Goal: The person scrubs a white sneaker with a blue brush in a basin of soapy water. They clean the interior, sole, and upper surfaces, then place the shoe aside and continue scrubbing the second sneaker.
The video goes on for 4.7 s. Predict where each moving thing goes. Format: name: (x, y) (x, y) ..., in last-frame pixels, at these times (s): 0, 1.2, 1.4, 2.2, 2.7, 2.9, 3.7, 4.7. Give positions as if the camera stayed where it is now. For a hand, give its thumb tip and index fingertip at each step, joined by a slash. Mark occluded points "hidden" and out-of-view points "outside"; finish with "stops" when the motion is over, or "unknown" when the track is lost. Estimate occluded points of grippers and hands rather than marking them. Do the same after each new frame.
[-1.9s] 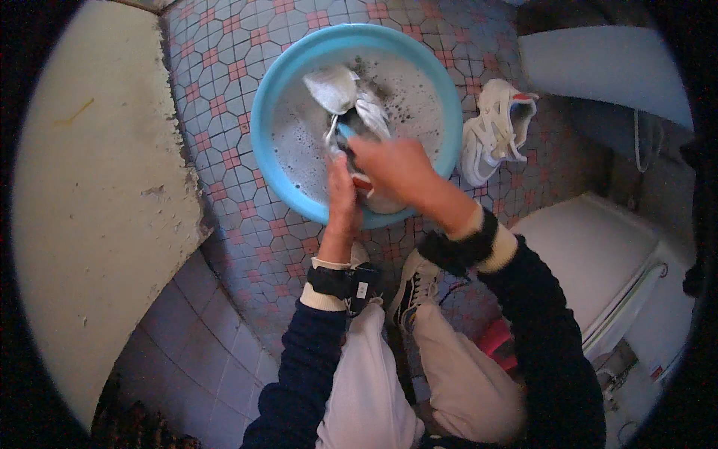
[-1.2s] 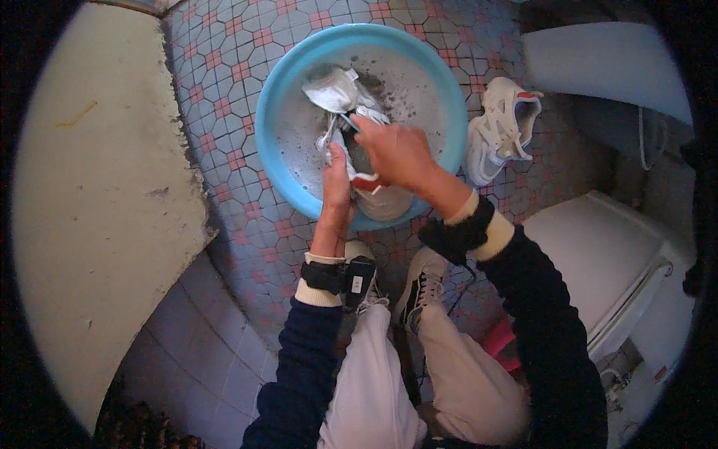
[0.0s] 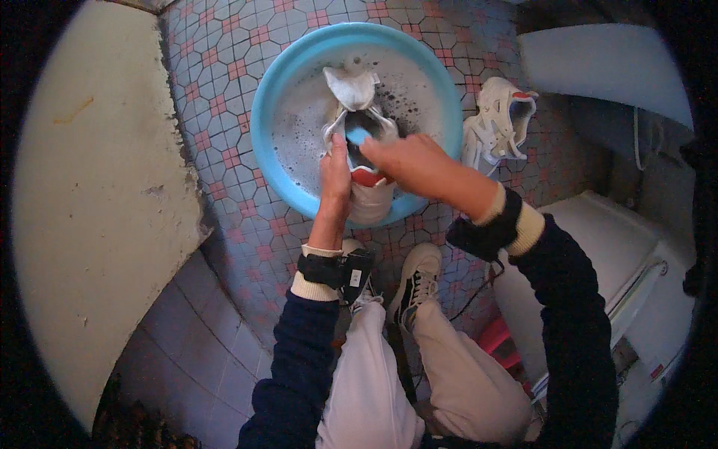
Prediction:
blue scrub brush: (359, 137) (381, 129) (379, 110) (379, 118) (378, 123) (373, 117) (372, 125) hidden
left hand: (334, 135)/(355, 143) (354, 130)/(353, 137) (348, 128)/(349, 136) (347, 133)/(349, 136) stops
right hand: (391, 167)/(375, 148) (401, 153)/(393, 141) (396, 139)/(390, 126) (383, 148)/(385, 133) (391, 149)/(381, 131) (388, 155)/(383, 139) (393, 152)/(376, 133) (379, 137)/(365, 115)

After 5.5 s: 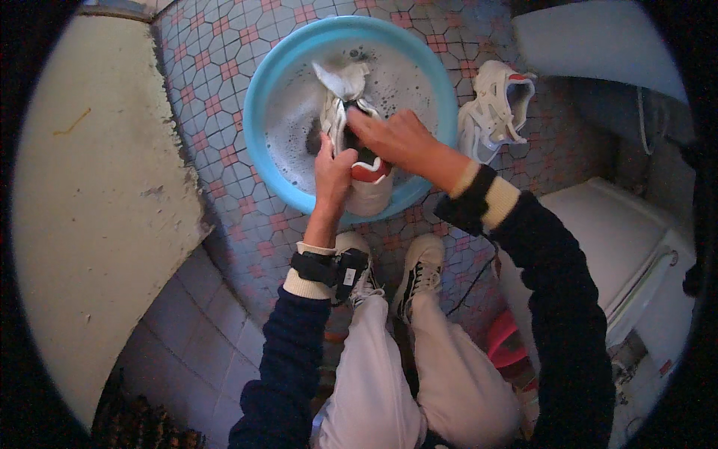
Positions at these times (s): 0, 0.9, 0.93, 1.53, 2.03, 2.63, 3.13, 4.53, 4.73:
white sneaker with red heel: (353, 132) (357, 133) (357, 133) (366, 131) (367, 128) (365, 124) (365, 127) stops
left hand: (348, 150)/(340, 124) (349, 144)/(326, 124) (348, 144)/(327, 124) (360, 140)/(326, 122) (365, 143)/(328, 122) (372, 146)/(333, 119) (370, 146)/(334, 120) (362, 144)/(332, 121) (359, 145)/(334, 124)
right hand: (365, 146)/(360, 130) (378, 140)/(362, 120) (380, 143)/(364, 124) (409, 159)/(398, 146) (408, 164)/(399, 152) (402, 145)/(391, 126) (410, 146)/(391, 125) (395, 162)/(377, 136) (391, 142)/(377, 114)

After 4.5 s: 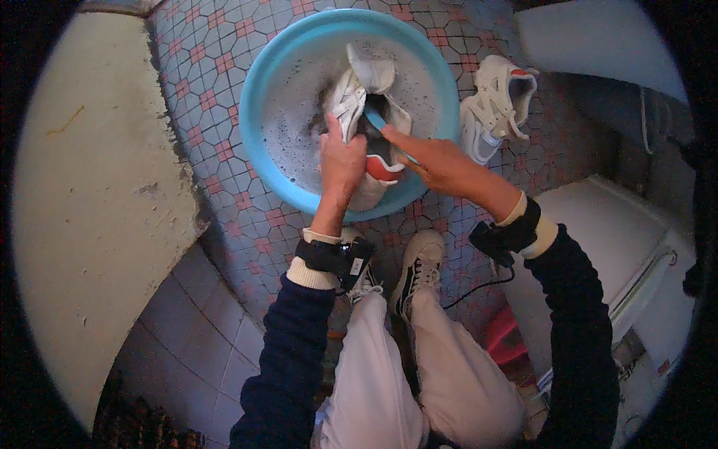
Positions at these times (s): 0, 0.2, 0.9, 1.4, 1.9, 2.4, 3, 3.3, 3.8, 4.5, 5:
blue scrub brush: (378, 122) (377, 122) (372, 121) hidden hidden hidden (380, 118) (369, 115) (366, 129) (386, 133) (393, 135)
left hand: (361, 136)/(330, 112) (358, 137)/(332, 115) (359, 136)/(336, 116) (352, 137)/(335, 118) (361, 137)/(330, 115) (362, 137)/(328, 115) (361, 136)/(329, 113) (355, 135)/(332, 114) (339, 141)/(344, 143) (362, 139)/(339, 112) (366, 142)/(340, 113)
right hand: (395, 155)/(377, 128) (391, 135)/(376, 105) (385, 146)/(371, 121) (383, 139)/(366, 112) (395, 133)/(383, 106) (399, 146)/(384, 117) (401, 148)/(379, 122) (384, 151)/(378, 130) (394, 166)/(384, 149) (415, 165)/(395, 143) (417, 168)/(396, 141)

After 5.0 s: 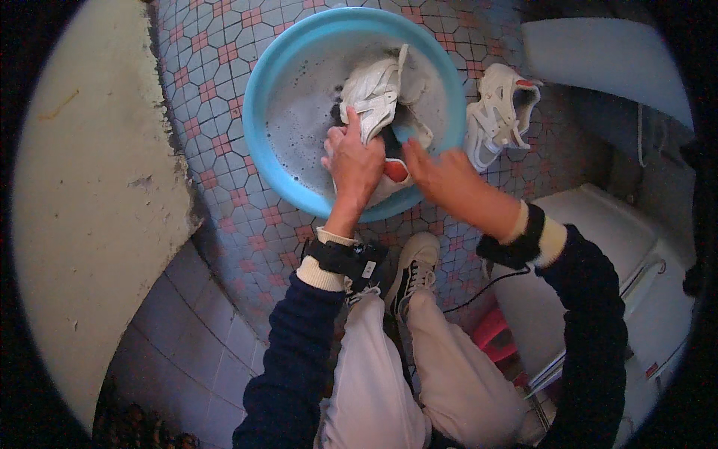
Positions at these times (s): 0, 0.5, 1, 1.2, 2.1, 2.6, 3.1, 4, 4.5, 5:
white sneaker with red heel: (380, 120) (382, 121) (380, 121) (380, 121) (381, 121) (381, 122) (380, 123) (379, 124) (375, 129) (372, 133)
blue scrub brush: (405, 136) (404, 130) (400, 123) (400, 131) (400, 110) (398, 107) (398, 112) (390, 104) (381, 111) (372, 113)
left hand: (375, 141)/(349, 111) (374, 140)/(349, 111) (372, 139)/(347, 110) (371, 138)/(345, 110) (374, 141)/(348, 110) (372, 138)/(348, 110) (372, 138)/(345, 111) (370, 137)/(343, 112) (357, 140)/(351, 121) (355, 146)/(344, 128)
right hand: (426, 169)/(408, 142) (429, 161)/(416, 137) (421, 154)/(408, 126) (428, 173)/(420, 154) (421, 148)/(408, 119) (417, 145)/(402, 115) (421, 155)/(402, 125) (413, 137)/(397, 109) (405, 148)/(387, 112) (399, 144)/(392, 128)

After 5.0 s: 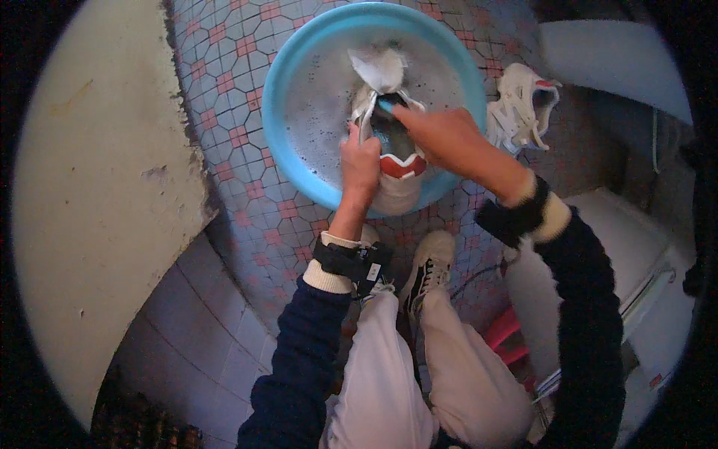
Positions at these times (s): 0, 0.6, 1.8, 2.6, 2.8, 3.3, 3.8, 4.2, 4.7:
white sneaker with red heel: (389, 127) (386, 114) (406, 133) (402, 137) (400, 144) (400, 134) (399, 118) (396, 119) (399, 108)
blue scrub brush: (387, 107) (411, 142) (488, 77) (447, 129) (449, 136) (446, 111) (444, 98) (443, 99) (446, 88)
left hand: (371, 140)/(361, 122) (389, 140)/(351, 111) (380, 150)/(386, 150) (383, 162)/(373, 143) (373, 164)/(379, 171) (374, 177)/(382, 169) (378, 176)/(368, 129) (392, 185)/(366, 128) (392, 164)/(366, 115)
right hand: (415, 139)/(407, 122) (452, 167)/(430, 151) (518, 102)/(499, 86) (432, 149)/(443, 145) (434, 150)/(447, 157) (439, 165)/(447, 163) (437, 165)/(444, 156) (434, 162)/(438, 145) (439, 153)/(445, 142)

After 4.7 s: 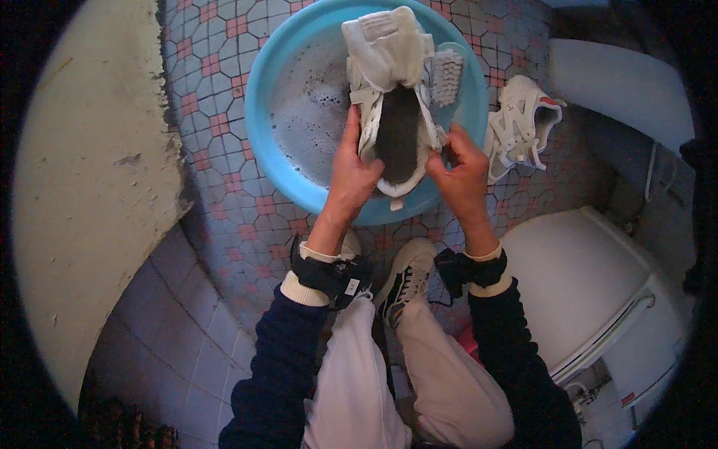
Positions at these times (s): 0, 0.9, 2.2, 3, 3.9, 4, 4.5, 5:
white sneaker with red heel: (393, 103) (365, 118) (396, 139) (380, 128) (372, 122) (370, 122) (372, 123) (374, 127)
blue scrub brush: (447, 89) (370, 60) (442, 130) (404, 92) (393, 88) (386, 107) (385, 126) (390, 132)
left hand: (378, 162)/(356, 106) (282, 94)/(279, 88) (345, 148)/(380, 138) (326, 155)/(358, 136) (321, 161)/(354, 138) (318, 159)/(349, 137) (321, 160)/(350, 138) (324, 160)/(350, 143)
right hand: (431, 157)/(438, 145) (424, 104)/(419, 90) (480, 193)/(471, 159) (408, 149)/(405, 112) (389, 147)/(389, 126) (386, 167)/(387, 151) (386, 178)/(387, 155) (395, 183)/(393, 156)

